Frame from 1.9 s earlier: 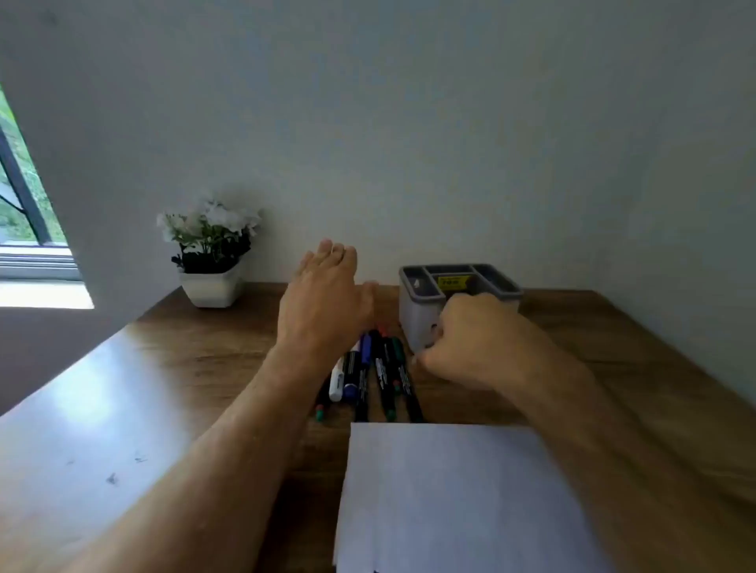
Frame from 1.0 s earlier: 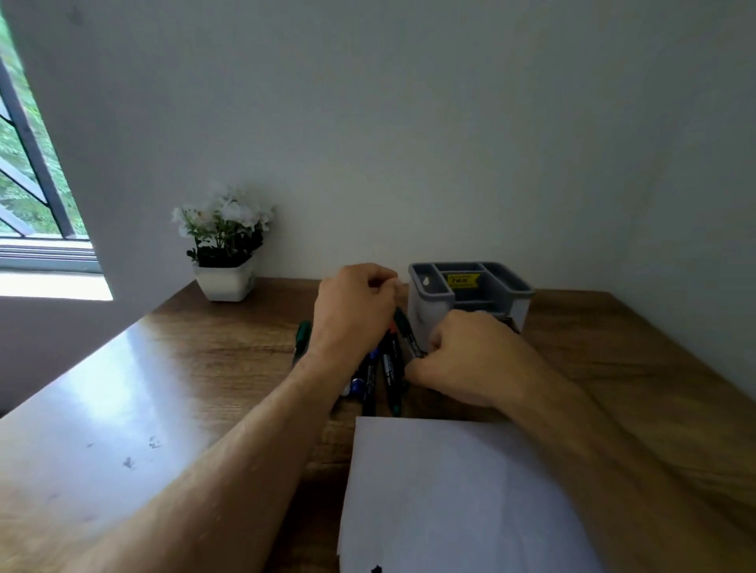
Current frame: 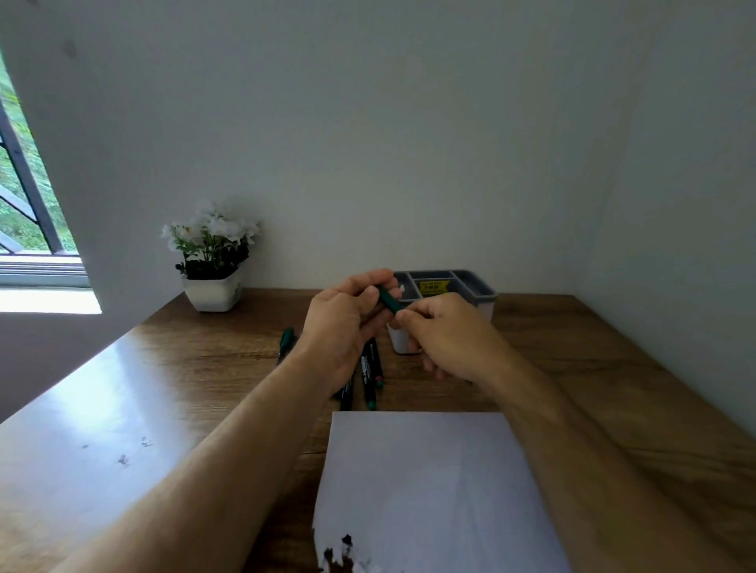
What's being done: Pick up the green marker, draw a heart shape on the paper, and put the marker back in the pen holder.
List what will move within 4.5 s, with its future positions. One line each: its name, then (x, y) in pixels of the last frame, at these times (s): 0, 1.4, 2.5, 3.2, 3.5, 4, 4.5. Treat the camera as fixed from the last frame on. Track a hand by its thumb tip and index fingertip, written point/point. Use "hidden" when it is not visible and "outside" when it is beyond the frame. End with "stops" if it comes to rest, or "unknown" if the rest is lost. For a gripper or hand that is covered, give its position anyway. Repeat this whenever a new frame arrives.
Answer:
green marker: (404, 314) (427, 351) (409, 391) (401, 392) (403, 392) (403, 394) (480, 361)
left hand: (372, 294)/(390, 276) (395, 380)/(399, 378) (357, 395)/(376, 395) (357, 393)/(373, 388) (349, 402)/(372, 392) (351, 397)/(371, 390) (375, 361)/(393, 363)
right hand: (399, 307)/(391, 325) (424, 303)/(415, 301) (351, 411)/(362, 423) (344, 414)/(360, 427) (345, 414)/(361, 425) (345, 414)/(365, 425) (408, 355)/(423, 370)

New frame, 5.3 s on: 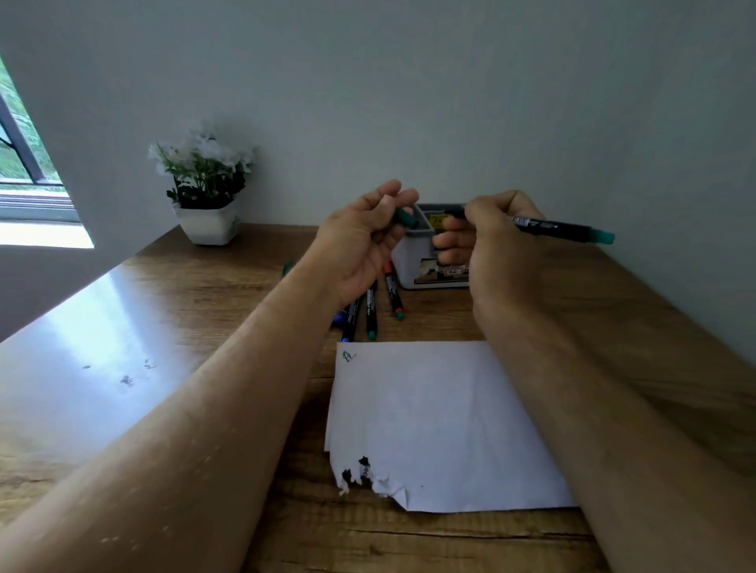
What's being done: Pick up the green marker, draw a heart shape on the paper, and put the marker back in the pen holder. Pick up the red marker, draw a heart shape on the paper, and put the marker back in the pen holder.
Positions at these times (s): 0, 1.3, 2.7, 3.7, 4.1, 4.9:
green marker: (520, 225) (486, 222) (399, 176) (411, 196) stops
left hand: (390, 204)/(401, 188) (401, 199)/(404, 200) (397, 158)/(361, 113) (450, 205)/(392, 201) (426, 232)/(406, 226) (365, 236)/(367, 214)
right hand: (468, 202)/(470, 208) (438, 210)/(442, 207) (449, 230)/(441, 220) (435, 267)/(461, 228) (427, 278)/(435, 238) (384, 286)/(406, 288)

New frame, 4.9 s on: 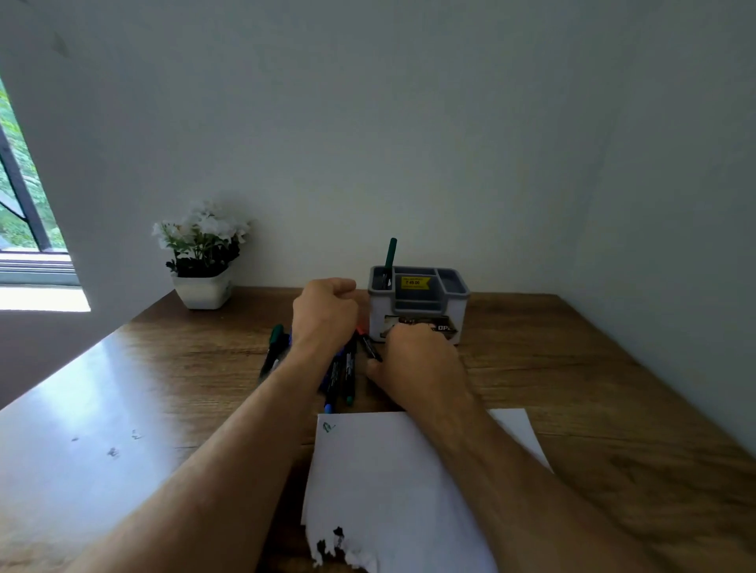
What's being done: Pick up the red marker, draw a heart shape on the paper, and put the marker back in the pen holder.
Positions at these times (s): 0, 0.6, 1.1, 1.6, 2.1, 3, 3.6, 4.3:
red marker: (371, 350) (367, 320) (404, 303) (413, 305) (409, 356) (398, 396) (390, 391) (390, 388)
left hand: (347, 302)/(349, 281) (354, 277)/(350, 278) (378, 282)/(389, 264) (388, 272)/(394, 273) (340, 309)/(369, 298) (327, 413)/(343, 399) (330, 424)/(343, 405) (331, 428)/(342, 405)
right hand: (365, 350)/(386, 350) (372, 335)/(392, 345) (400, 298)/(395, 305) (402, 292)/(413, 327) (386, 312)/(383, 304) (347, 386)/(342, 399) (345, 397)/(366, 411) (345, 398)/(362, 410)

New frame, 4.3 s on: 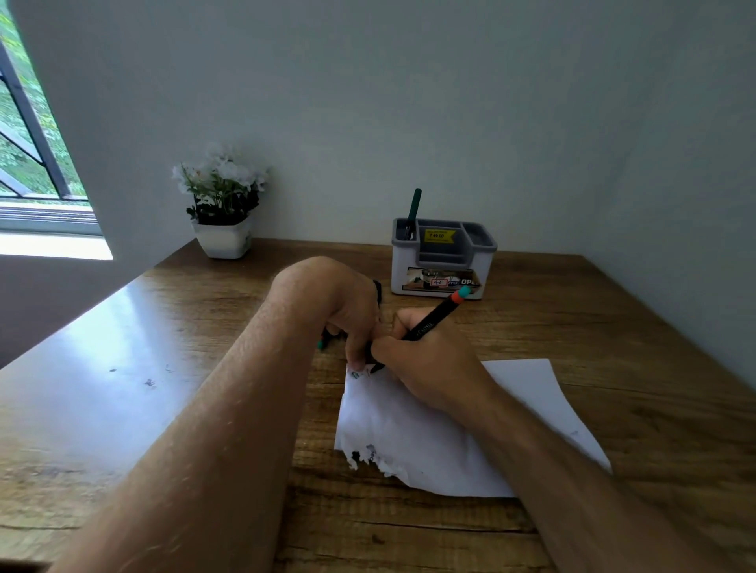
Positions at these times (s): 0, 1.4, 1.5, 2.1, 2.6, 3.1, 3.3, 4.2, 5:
red marker: (422, 328) (466, 301) (471, 293) (491, 260) (490, 260) (472, 252) (458, 254) (425, 249) (452, 187)
white sheet of paper with a torn corner: (461, 423) (461, 423) (461, 423) (461, 423) (461, 423) (461, 423) (461, 423) (461, 423) (461, 394)
left hand: (355, 371)/(364, 352) (400, 244)/(416, 262) (393, 241)/(419, 256) (402, 234)/(416, 237) (403, 226)/(412, 230) (410, 231)/(419, 233) (407, 228)/(410, 231) (405, 229)/(392, 225) (453, 154)/(420, 115)
right hand: (372, 342)/(388, 353) (415, 298)/(426, 309) (422, 292)/(435, 300) (440, 243)/(438, 252) (444, 236)/(441, 241) (437, 238)/(450, 241) (445, 232)/(433, 235) (444, 247)/(436, 245) (444, 292)/(451, 298)

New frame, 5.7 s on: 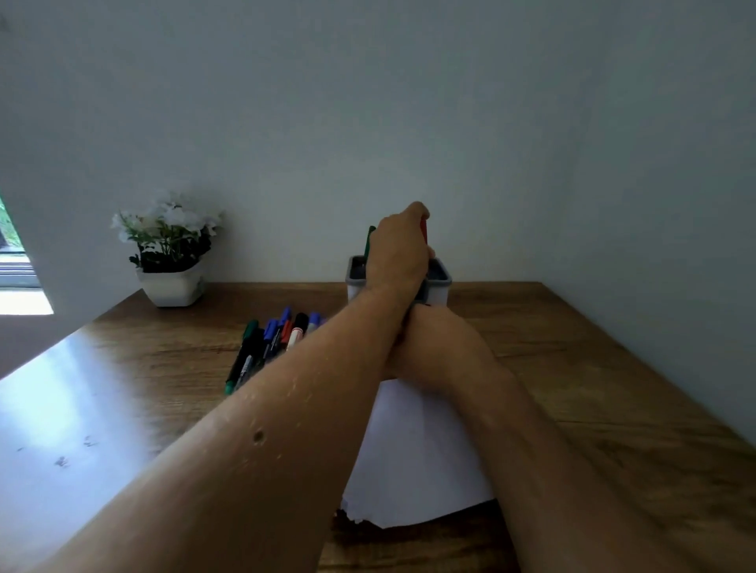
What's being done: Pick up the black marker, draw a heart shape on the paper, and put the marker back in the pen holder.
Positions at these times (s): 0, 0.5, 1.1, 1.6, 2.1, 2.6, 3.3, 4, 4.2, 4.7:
red marker: (425, 246) (419, 261) stops
black marker: (329, 364) (329, 364) (329, 364) (332, 336) (335, 306) (387, 289) (383, 303) (403, 340) (419, 315) (397, 351)
left hand: (426, 243)/(422, 213) (358, 245)/(354, 244) (357, 327)/(325, 331) (346, 330)/(321, 331) (346, 271)/(327, 303) (357, 248)/(368, 257) (359, 245)/(370, 268) (333, 330)/(359, 341) (348, 382)/(363, 362) (344, 416)/(358, 380)
right hand: (391, 340)/(403, 329) (374, 406)/(391, 387) (375, 356)/(377, 360) (377, 347)/(376, 350) (379, 307)/(376, 307) (392, 271)/(374, 269) (378, 273)/(381, 309) (405, 293)/(377, 282) (377, 294)/(381, 303) (356, 362)/(355, 368)

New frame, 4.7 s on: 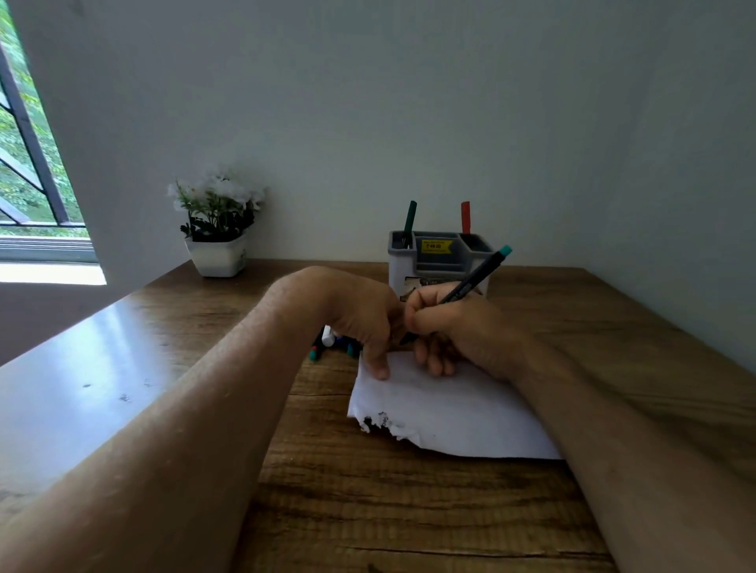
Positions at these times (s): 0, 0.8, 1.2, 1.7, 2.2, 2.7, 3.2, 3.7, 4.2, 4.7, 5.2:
black marker: (456, 295) (440, 301) (439, 301) (438, 302) (455, 279) (502, 254) (490, 254) (469, 254) (444, 254) (416, 255) (412, 265)
left hand: (388, 376)/(401, 345) (383, 375)/(388, 345) (382, 375)/(388, 344) (382, 376)/(393, 342) (380, 374)/(387, 346) (382, 265)/(411, 266) (388, 227)/(395, 224) (399, 226)/(410, 233) (404, 226)/(406, 240) (376, 228)/(379, 232) (373, 235)/(370, 227)
right hand: (402, 323)/(401, 328) (388, 334)/(408, 340) (390, 330)/(407, 337) (388, 332)/(411, 337) (398, 307)/(415, 320) (441, 260)/(450, 265) (443, 241)/(440, 250) (434, 240)/(437, 246) (425, 248)/(414, 238) (417, 261)/(428, 261) (414, 263)/(427, 272)

